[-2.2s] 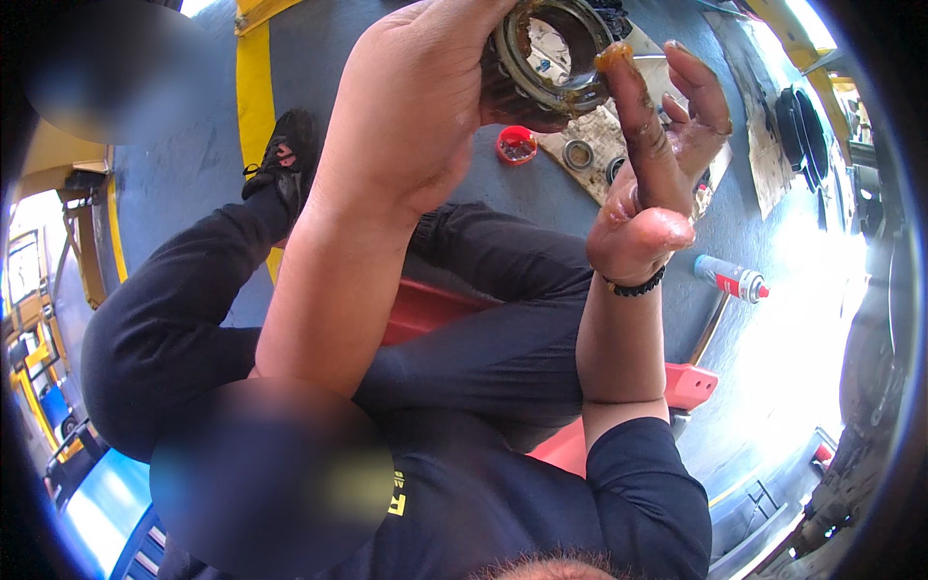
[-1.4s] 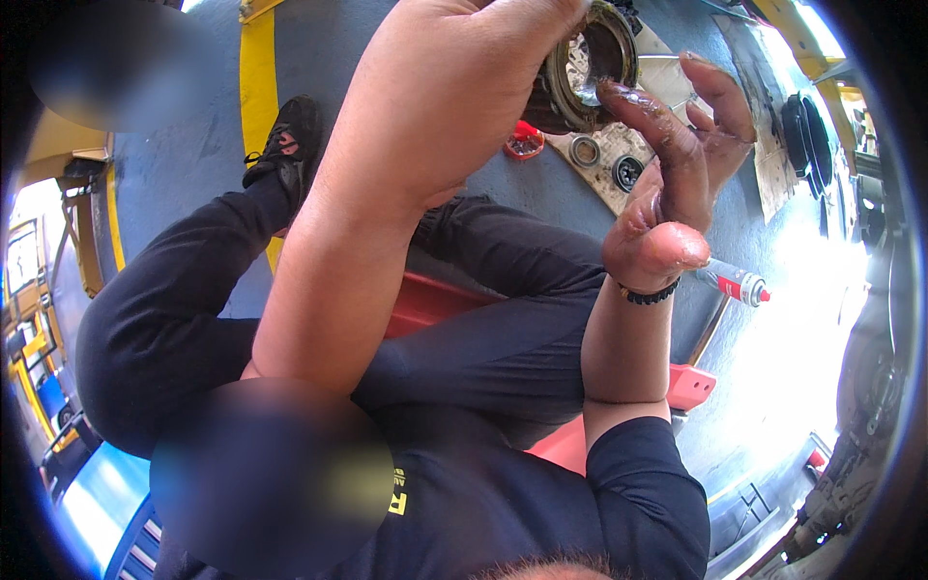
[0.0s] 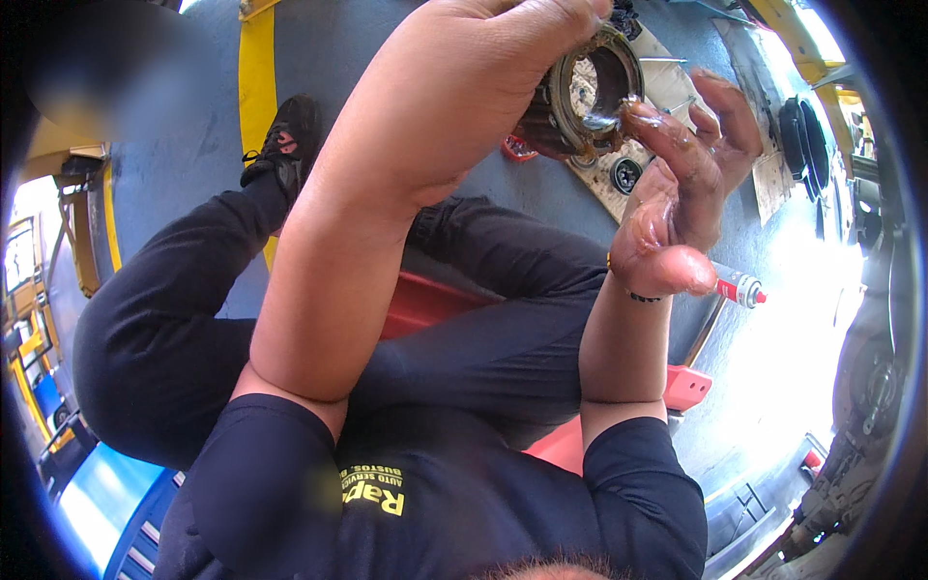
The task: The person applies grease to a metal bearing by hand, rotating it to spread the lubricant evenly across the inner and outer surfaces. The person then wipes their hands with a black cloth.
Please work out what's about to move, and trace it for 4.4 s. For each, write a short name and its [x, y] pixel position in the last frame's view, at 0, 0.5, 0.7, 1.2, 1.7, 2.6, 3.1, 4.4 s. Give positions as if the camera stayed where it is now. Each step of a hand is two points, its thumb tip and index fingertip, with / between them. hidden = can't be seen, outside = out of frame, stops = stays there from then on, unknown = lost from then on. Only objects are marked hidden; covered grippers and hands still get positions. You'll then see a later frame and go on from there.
metal roller bearing: [587, 87] [571, 78] [574, 86] [572, 93] [576, 108] [561, 56] [598, 48] [613, 102]
left hand: outside/[607, 48] outside/[591, 28] outside/[596, 36] outside/[590, 39] outside/[600, 45] outside outside [553, 7]/[615, 36]
right hand: [686, 280]/[648, 120] [727, 331]/[635, 136] [744, 305]/[663, 97] [742, 334]/[669, 140] [742, 357]/[638, 167] [663, 276]/[637, 100] [674, 288]/[625, 78] [771, 241]/[670, 59]

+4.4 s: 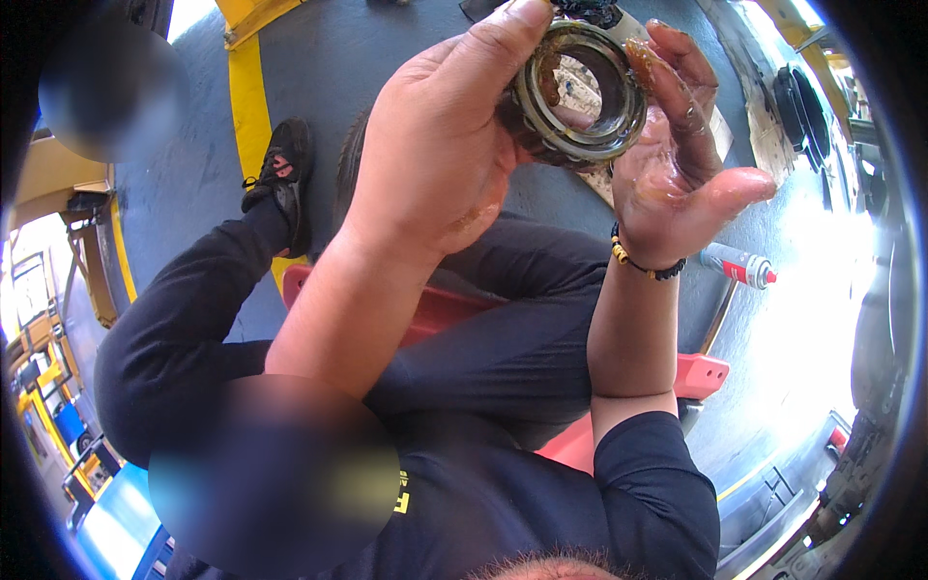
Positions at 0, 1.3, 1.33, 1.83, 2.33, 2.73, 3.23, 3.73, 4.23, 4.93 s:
metal roller bearing: [576, 93] [532, 128] [531, 130] [541, 104] [558, 127] [538, 139] [539, 141] [514, 72] [481, 66] [487, 50]
left hand: [496, 6]/[570, 24] [483, 25]/[542, 55] [495, 25]/[548, 59] [506, 26]/[554, 51] [540, 57]/[560, 79] [516, 38]/[558, 77] [498, 45]/[541, 79] outside/[524, 13] outside/[502, 27] outside/[504, 17]
right hand: [765, 221]/[635, 39] [660, 262]/[607, 90] [656, 261]/[607, 87] [803, 189]/[667, 87] [776, 224]/[647, 80] [632, 279]/[610, 97] [721, 292]/[603, 94] [779, 251]/[639, 98] [721, 171]/[586, 18] [558, 147]/[521, 40]

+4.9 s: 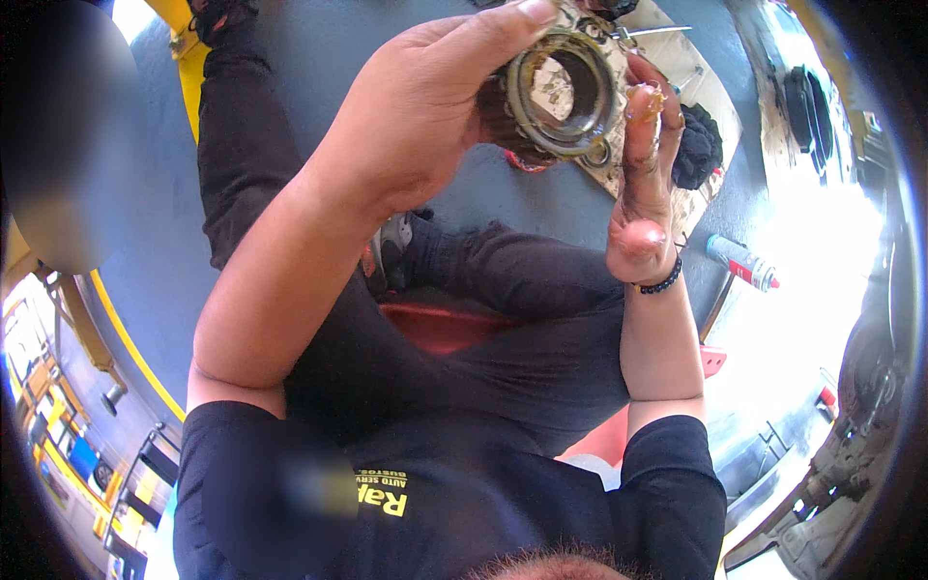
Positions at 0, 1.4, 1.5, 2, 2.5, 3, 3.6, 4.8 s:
metal roller bearing: [554, 96] [505, 53] [512, 54] [501, 51] [497, 50] [515, 65] [542, 81] [548, 88]
left hand: [522, 4]/[575, 44] [440, 2]/[486, 13] [443, 3]/[486, 12] [435, 6]/[474, 14] [424, 9]/[463, 5] [426, 26]/[466, 7] [470, 56]/[501, 47] [471, 57]/[510, 40]
right hand: [641, 258]/[603, 89] [564, 245]/[558, 70] [535, 234]/[551, 68] [503, 234]/[525, 89] [495, 241]/[516, 108] [517, 246]/[527, 120] [603, 297]/[562, 139] [589, 311]/[582, 134]

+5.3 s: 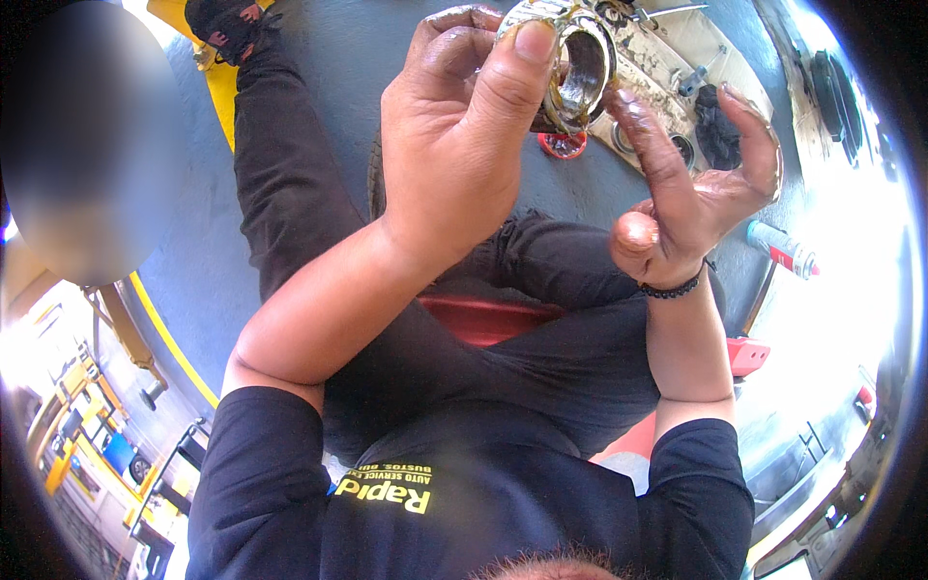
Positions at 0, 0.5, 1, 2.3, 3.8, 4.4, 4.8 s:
metal roller bearing: [568, 68] [564, 69] [558, 62] [565, 89] [597, 115] [567, 110] [566, 107]
left hand: [518, 35]/[555, 48] [511, 37]/[552, 51] [498, 24]/[544, 31] [493, 32]/[556, 50] [592, 95]/[579, 67] [512, 38]/[573, 54] [499, 34]/[563, 47]
right hand: [619, 251]/[630, 105] [625, 255]/[621, 101] [695, 241]/[614, 89] [629, 243]/[608, 99] [788, 227]/[668, 100] [745, 242]/[628, 108] [748, 238]/[625, 83]

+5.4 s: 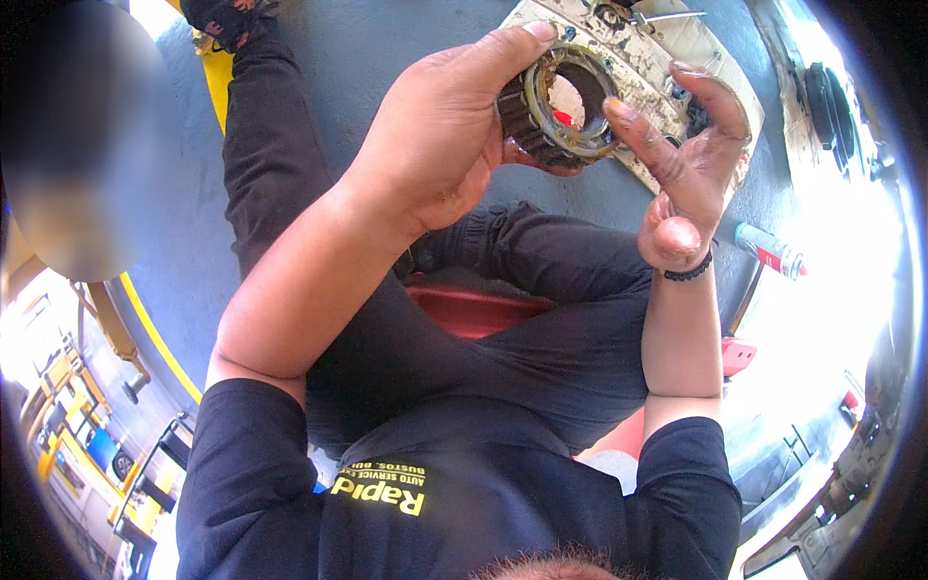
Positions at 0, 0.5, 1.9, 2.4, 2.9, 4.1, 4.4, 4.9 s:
metal roller bearing: [561, 104] [545, 77] [566, 47] [583, 55] [608, 89] [609, 68] [617, 87] [606, 81]
left hand: [528, 22]/[576, 50] [486, 5]/[542, 32] [512, 11]/[544, 25] [521, 22]/[555, 18] [565, 57]/[588, 57] [552, 34]/[585, 45] [547, 37]/[604, 47] [548, 33]/[595, 48]
right hand: [679, 264]/[614, 105] [689, 264]/[598, 85] [624, 301]/[570, 95] [665, 318]/[581, 103] [717, 246]/[604, 90] [755, 211]/[619, 95] [749, 251]/[605, 103] [691, 313]/[630, 116]

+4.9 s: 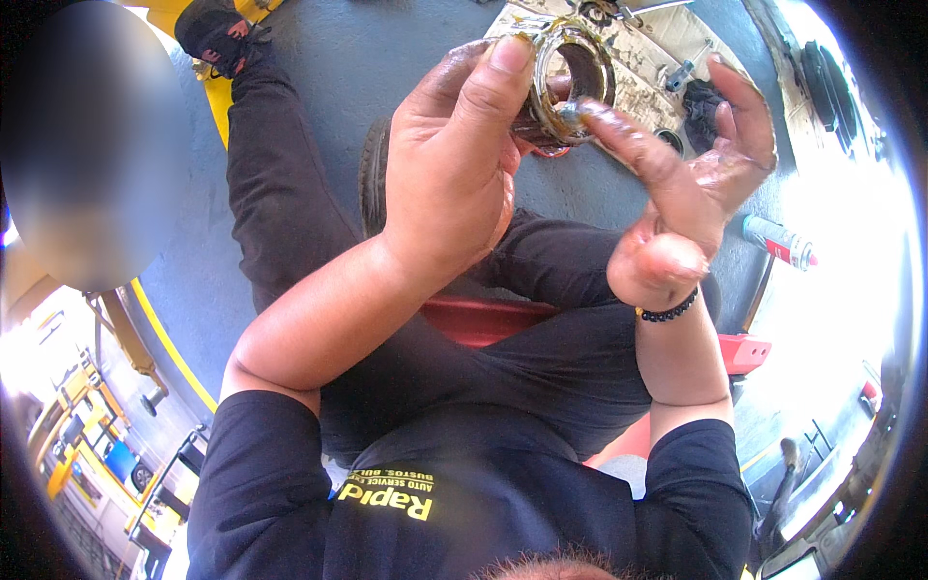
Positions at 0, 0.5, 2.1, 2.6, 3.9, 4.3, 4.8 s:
metal roller bearing: [564, 80] [535, 63] [500, 65] [516, 114] [552, 187] [574, 250] [590, 157]
left hand: [497, 40]/[552, 47] [481, 32]/[522, 37] [414, 34]/[485, 26] [451, 30]/[518, 62] [515, 87]/[575, 128] [569, 163]/[600, 201] [540, 150]/[577, 140]
right hand: [671, 312]/[601, 112] [573, 313]/[564, 106] [591, 289]/[546, 123] [623, 243]/[580, 107] [755, 293]/[628, 198] [802, 265]/[679, 194] [779, 258]/[638, 188]

